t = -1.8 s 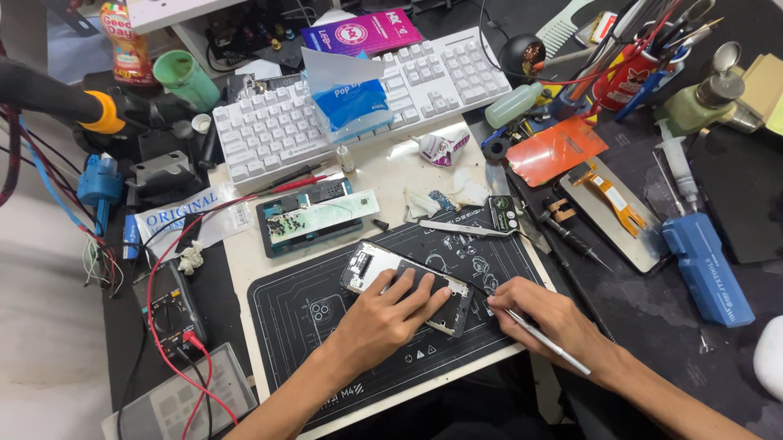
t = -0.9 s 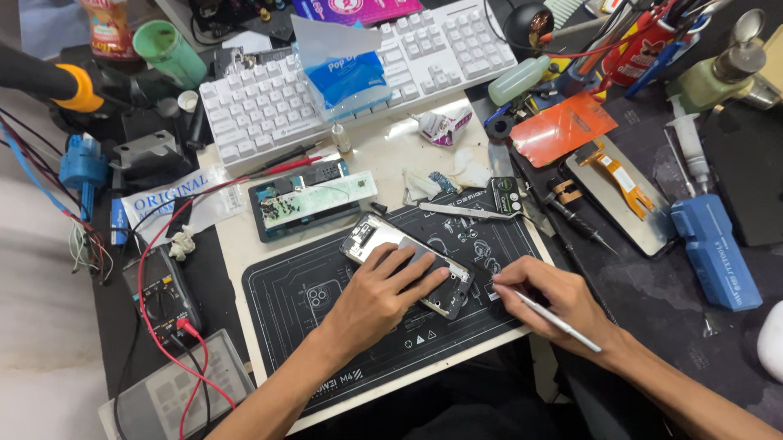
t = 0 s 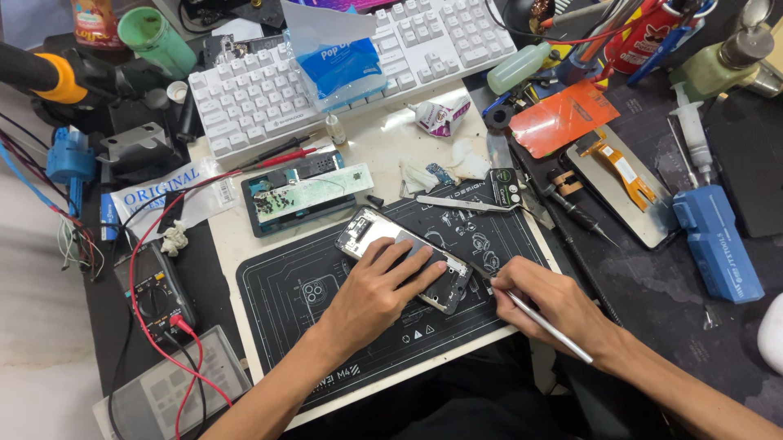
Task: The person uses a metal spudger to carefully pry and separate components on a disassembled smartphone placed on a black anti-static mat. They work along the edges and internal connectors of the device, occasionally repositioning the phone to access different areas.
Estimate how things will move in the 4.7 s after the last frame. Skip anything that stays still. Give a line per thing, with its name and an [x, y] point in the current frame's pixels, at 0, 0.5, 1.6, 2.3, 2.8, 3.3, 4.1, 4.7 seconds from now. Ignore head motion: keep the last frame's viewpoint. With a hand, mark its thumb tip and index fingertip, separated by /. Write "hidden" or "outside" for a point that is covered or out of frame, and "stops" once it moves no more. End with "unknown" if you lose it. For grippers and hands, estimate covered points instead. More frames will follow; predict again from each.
silver metal spudger: [536, 317] [536, 316] [533, 316] [527, 313] [525, 309] [524, 307] [526, 304] [534, 301]

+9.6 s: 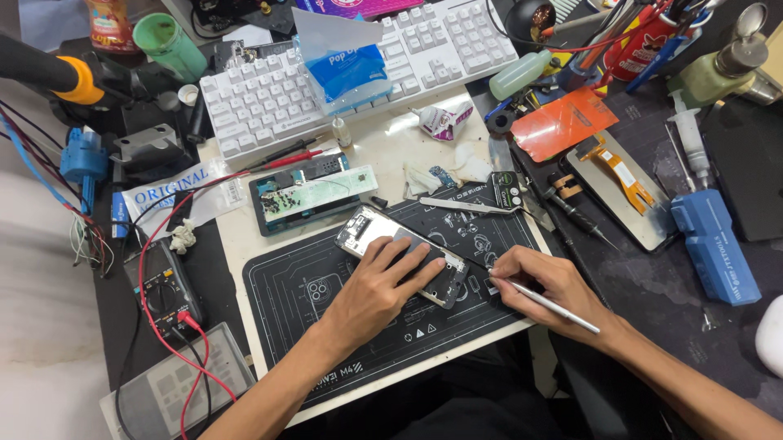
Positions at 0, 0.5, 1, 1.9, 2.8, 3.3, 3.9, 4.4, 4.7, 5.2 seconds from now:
silver metal spudger: [538, 297] [531, 299] [530, 308] [528, 311] [522, 305] [525, 310] [525, 313] [529, 309] [525, 304] [533, 312]

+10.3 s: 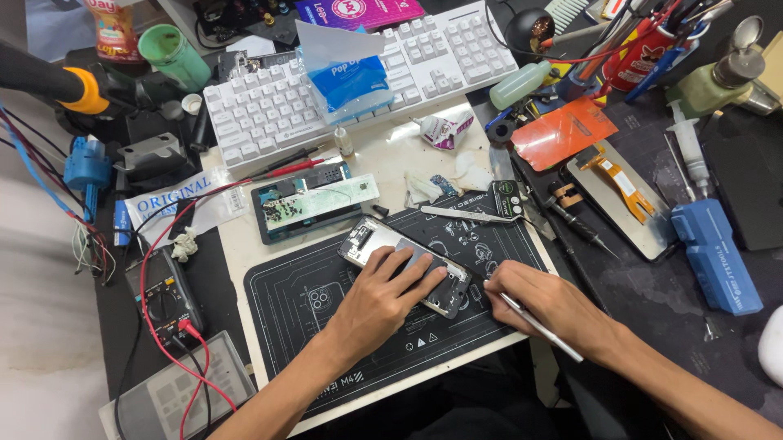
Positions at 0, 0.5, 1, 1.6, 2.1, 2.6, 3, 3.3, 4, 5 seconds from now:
right hand: [494, 310]/[497, 292] [493, 310]/[499, 294] [494, 310]/[497, 293] [493, 306]/[490, 290] [480, 306]/[481, 287] [487, 303]/[492, 289] [483, 303]/[491, 289] stops

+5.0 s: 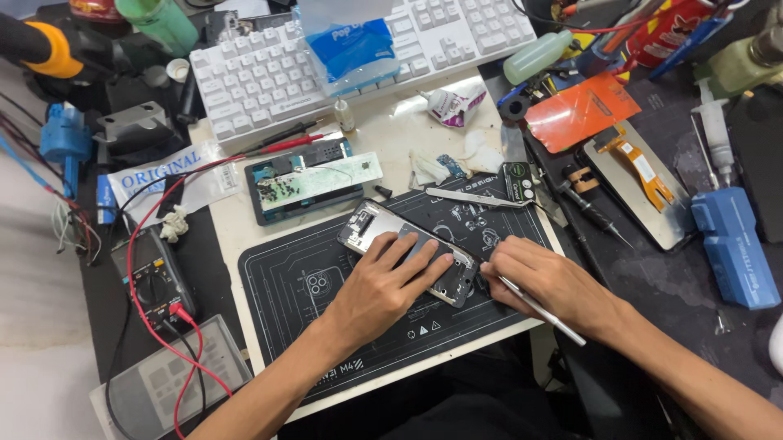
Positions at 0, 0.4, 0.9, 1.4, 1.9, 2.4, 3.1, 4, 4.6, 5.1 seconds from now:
silver metal spudger: [531, 302] [513, 293] [526, 295] [539, 308] [535, 305] [521, 298] [523, 297] [500, 282] stops
left hand: [419, 280]/[448, 255] [420, 281]/[449, 256] [419, 279]/[447, 257] [419, 280]/[447, 256] [418, 278]/[448, 257] [418, 280]/[447, 257] [417, 278]/[446, 255] [421, 274]/[434, 253] [411, 274]/[428, 257] [413, 273]/[434, 254]
right hand: [488, 289]/[493, 275] [481, 284]/[482, 271] [484, 283]/[486, 267] [501, 294]/[505, 278] [495, 290]/[498, 277] [487, 291]/[488, 274] [487, 289]/[490, 272] [468, 276]/[472, 261] stops

